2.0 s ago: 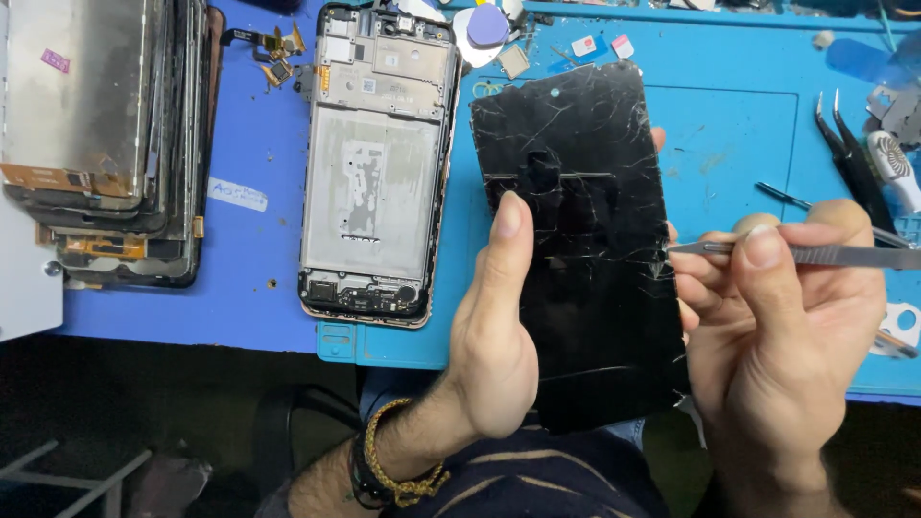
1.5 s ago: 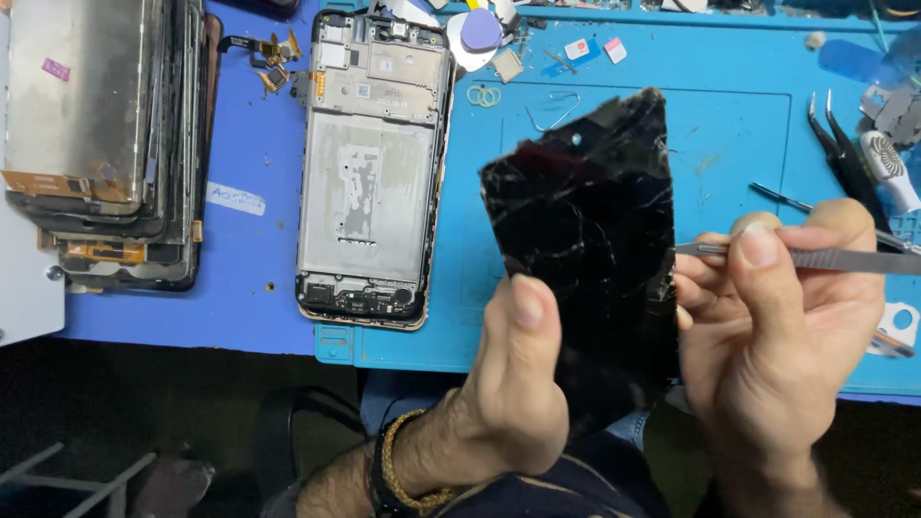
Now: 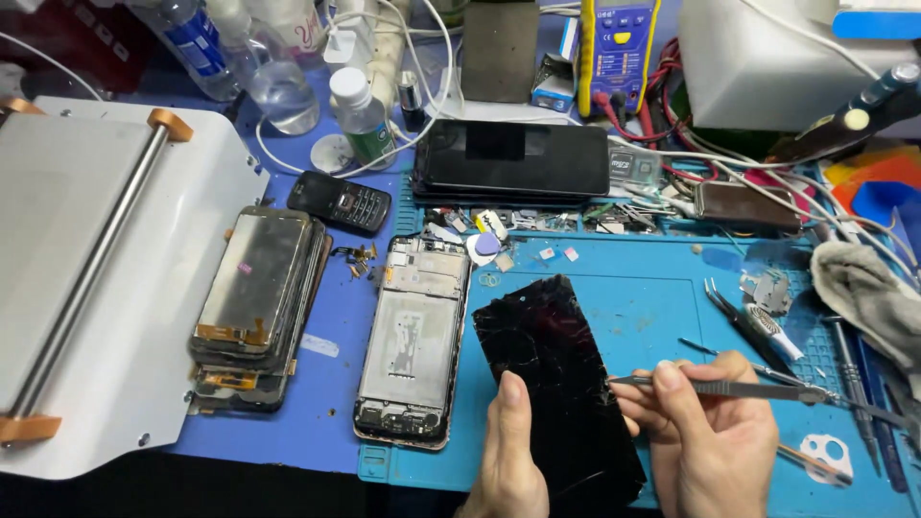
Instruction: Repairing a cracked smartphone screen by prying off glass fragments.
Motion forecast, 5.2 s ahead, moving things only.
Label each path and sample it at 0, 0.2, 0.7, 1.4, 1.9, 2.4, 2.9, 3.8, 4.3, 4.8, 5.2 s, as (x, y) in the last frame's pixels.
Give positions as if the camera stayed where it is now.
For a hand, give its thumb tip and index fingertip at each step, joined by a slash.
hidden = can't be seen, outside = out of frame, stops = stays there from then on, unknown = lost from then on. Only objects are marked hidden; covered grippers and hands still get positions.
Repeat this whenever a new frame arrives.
metal scalpel: (715, 388) (716, 376) (734, 375) (727, 405) (730, 409) (733, 410) (731, 405) (731, 428) (736, 410) (738, 421) (751, 415)
left hand: (505, 384)/(535, 370) (507, 369)/(516, 358) (497, 342)/(567, 344) (524, 423)/(572, 439) (522, 391)/(604, 419) (521, 399)/(570, 437) (512, 393)/(573, 396) (513, 376)/(599, 413) (517, 377)/(617, 423) (514, 379)/(581, 389) (493, 355)/(525, 332)
right hand: (670, 371)/(686, 373) (671, 355)/(686, 364) (676, 365)/(697, 370) (685, 391)/(704, 403) (691, 390)/(703, 408) (696, 393)/(712, 406) (693, 392)/(709, 403) (685, 402)/(722, 415) (693, 391)/(713, 397) (690, 395)/(708, 415) (719, 399)/(741, 397)

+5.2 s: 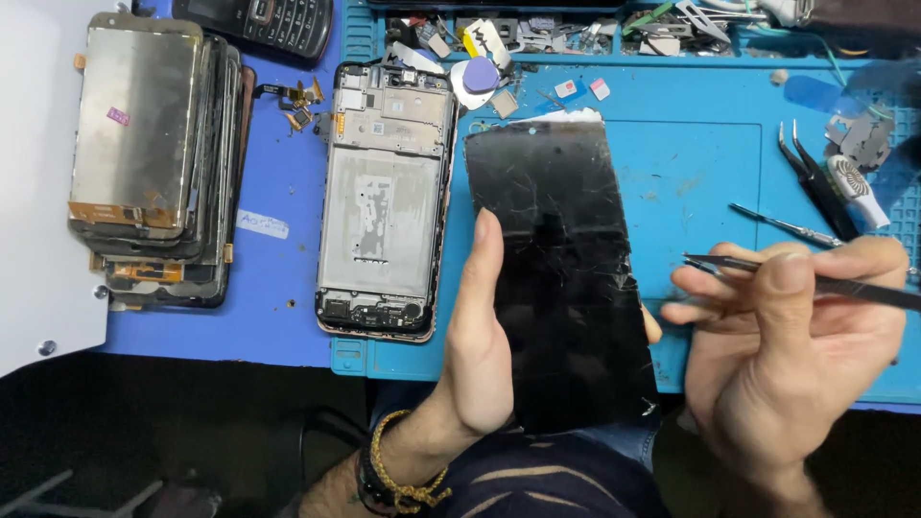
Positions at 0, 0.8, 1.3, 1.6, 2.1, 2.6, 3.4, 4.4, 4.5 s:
cracked black phone screen: (561, 270) (532, 258) (546, 264) (556, 273) (579, 273) (582, 278) (593, 285) (556, 275) (560, 276)
metal scalpel: (820, 283) (713, 371) (849, 303) (805, 254) (785, 266) (793, 270) (784, 270) (688, 354) (678, 349)
left hand: (475, 215)/(520, 179) (439, 210)/(599, 249) (451, 214)/(605, 263) (460, 222)/(606, 252) (487, 240)/(518, 200) (495, 191)/(523, 169) (497, 240)/(547, 219) (451, 203)/(622, 222) (456, 201)/(610, 192)
right hand: (781, 264)/(808, 260) (662, 333)/(695, 294) (808, 313)/(804, 311) (788, 251)/(789, 252) (764, 256)/(786, 253) (774, 260)/(799, 250) (746, 271)/(771, 273) (665, 328)/(666, 295) (651, 327)/(653, 309)

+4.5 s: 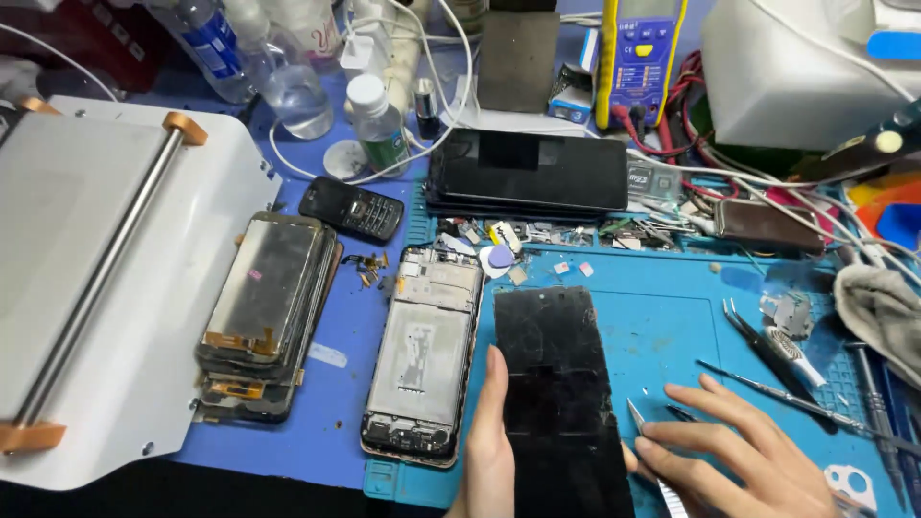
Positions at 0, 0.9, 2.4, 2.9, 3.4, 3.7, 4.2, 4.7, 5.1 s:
cracked black phone screen: (561, 407) (556, 416) (570, 438) hidden hidden hidden hidden (580, 425) (582, 423)
metal scalpel: (665, 482) outside (734, 437) (729, 453) (732, 462) (723, 458) (728, 444) (728, 441) (726, 435)
left hand: (487, 348)/(592, 347) (482, 351)/(604, 380) (494, 406)/(505, 371) unknown
right hand: (642, 463)/(638, 443) (647, 483)/(630, 437) (696, 422)/(723, 417) (699, 439)/(724, 431) (704, 445)/(725, 435) (694, 449)/(719, 445) (697, 434)/(727, 432) (698, 430)/(723, 431) (696, 430)/(721, 422)

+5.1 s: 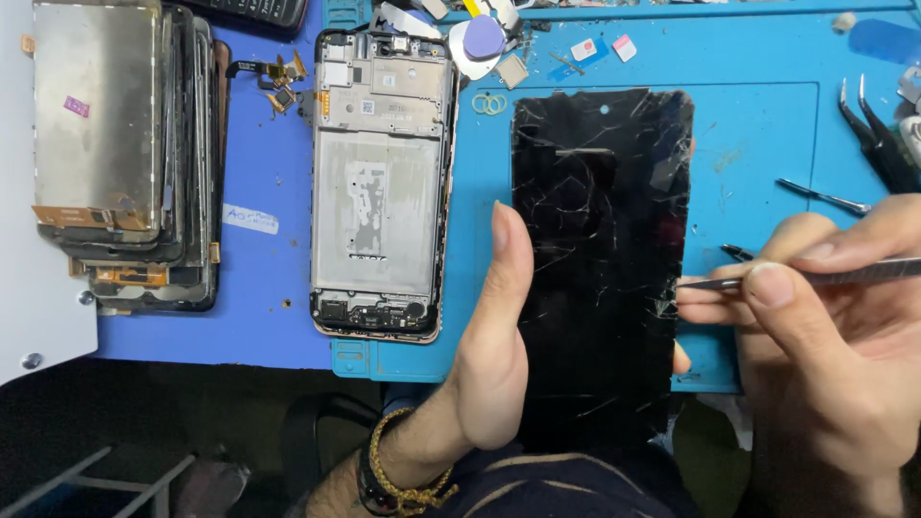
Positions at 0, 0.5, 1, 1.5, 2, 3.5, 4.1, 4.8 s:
cracked black phone screen: (597, 266) (601, 285) (605, 284) (581, 269) (579, 267) (594, 270) (598, 268) (592, 264)
metal scalpel: (820, 275) (819, 259) (819, 261) (733, 410) hidden (815, 265) stops
left hand: (500, 221)/(528, 251) (498, 205)/(583, 202) (491, 196)/(651, 230) (467, 182)/(623, 149) (466, 191)/(618, 190) (493, 203)/(539, 177) (498, 209)/(542, 206) (492, 215)/(542, 178)
right hand: (769, 267)/(817, 256) (764, 272)/(791, 276) (790, 280)/(803, 273) (698, 362)/(685, 320) (761, 331)/(743, 290) (762, 260)/(801, 267) (771, 247)/(811, 258) (773, 242)/(812, 251)

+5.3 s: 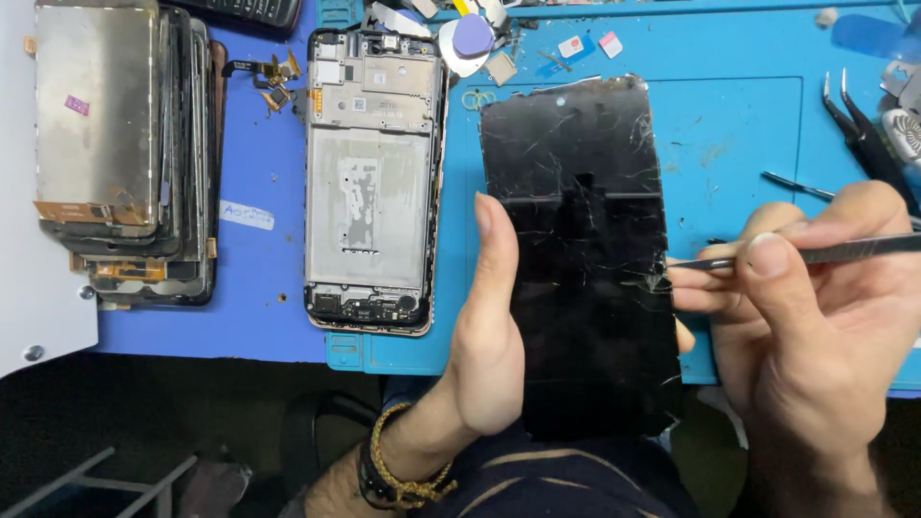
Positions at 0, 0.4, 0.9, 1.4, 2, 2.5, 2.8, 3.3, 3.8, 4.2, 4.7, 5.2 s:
metal scalpel: (809, 253) (809, 271) (810, 275) (805, 298) (838, 284) (811, 351) (845, 283) (819, 239) (803, 238) (796, 233) (816, 232) (847, 276)
left hand: (482, 218)/(521, 171) (483, 184)/(643, 230) (472, 204)/(516, 159) (478, 213)/(516, 162) (461, 215)/(499, 159) (455, 210)/(493, 153) (470, 244)/(485, 186) (470, 211)/(499, 160) (473, 210)/(509, 157) (479, 223)/(501, 171) (474, 213)/(497, 159) (483, 236)/(483, 179)
right hand: (762, 246)/(794, 258) (772, 256)/(801, 275) (771, 265)/(795, 273) (757, 276)/(788, 280) (809, 269)/(789, 276) (727, 291)/(708, 307) (841, 272)/(790, 283) (788, 240)/(804, 248) (754, 225)/(780, 224) (740, 235)/(759, 252) (782, 244)/(783, 260) (787, 253)/(806, 260)

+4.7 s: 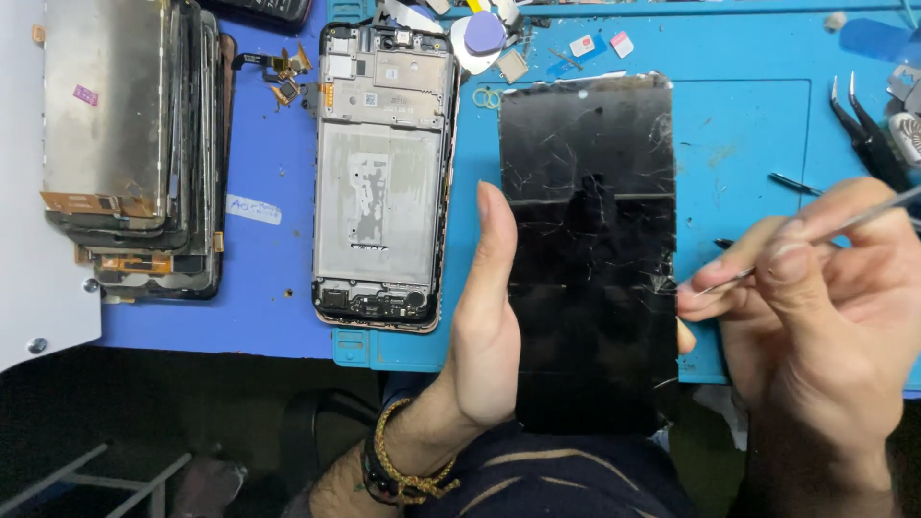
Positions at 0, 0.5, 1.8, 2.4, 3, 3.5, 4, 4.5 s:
metal scalpel: (826, 236) (857, 280) (831, 264) (834, 267) (841, 281) stops
left hand: (484, 211)/(506, 158) (492, 235)/(491, 178) (480, 225)/(500, 174) (485, 221)/(504, 168) (491, 213)/(533, 163) (490, 202)/(542, 174) (530, 294)/(549, 326) (538, 251)/(572, 268)
right hand: (792, 247)/(792, 264) (797, 256)/(816, 264) (831, 264)/(847, 262) (808, 261)/(845, 262) (842, 272)/(847, 269) (811, 265)/(830, 274) (807, 258)/(802, 273) (810, 263)/(828, 274)

